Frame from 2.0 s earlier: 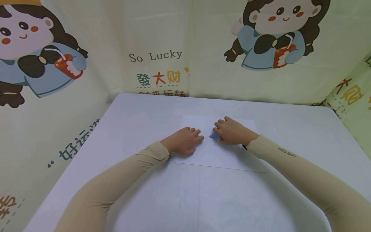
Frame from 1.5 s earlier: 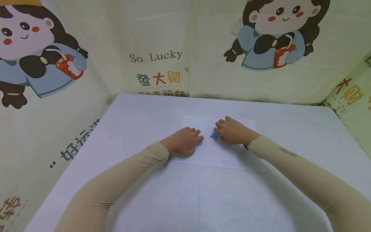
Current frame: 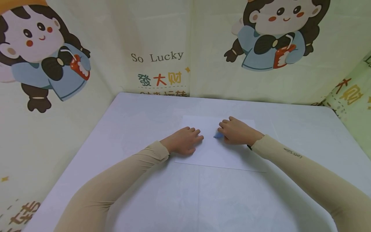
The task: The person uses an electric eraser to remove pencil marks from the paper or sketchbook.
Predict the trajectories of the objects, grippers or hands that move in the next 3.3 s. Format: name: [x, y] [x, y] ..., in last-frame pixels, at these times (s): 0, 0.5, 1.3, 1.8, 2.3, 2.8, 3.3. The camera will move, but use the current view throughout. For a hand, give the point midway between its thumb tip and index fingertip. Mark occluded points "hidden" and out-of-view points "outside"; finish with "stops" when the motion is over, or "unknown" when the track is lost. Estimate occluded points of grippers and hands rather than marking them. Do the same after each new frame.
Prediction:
blue electric eraser: [219, 135] [217, 135] [223, 135] [227, 136] [231, 134] [245, 128] [268, 132]
right hand: [227, 134] [224, 135] [231, 135] [235, 135] [239, 135] [251, 132] [273, 137]

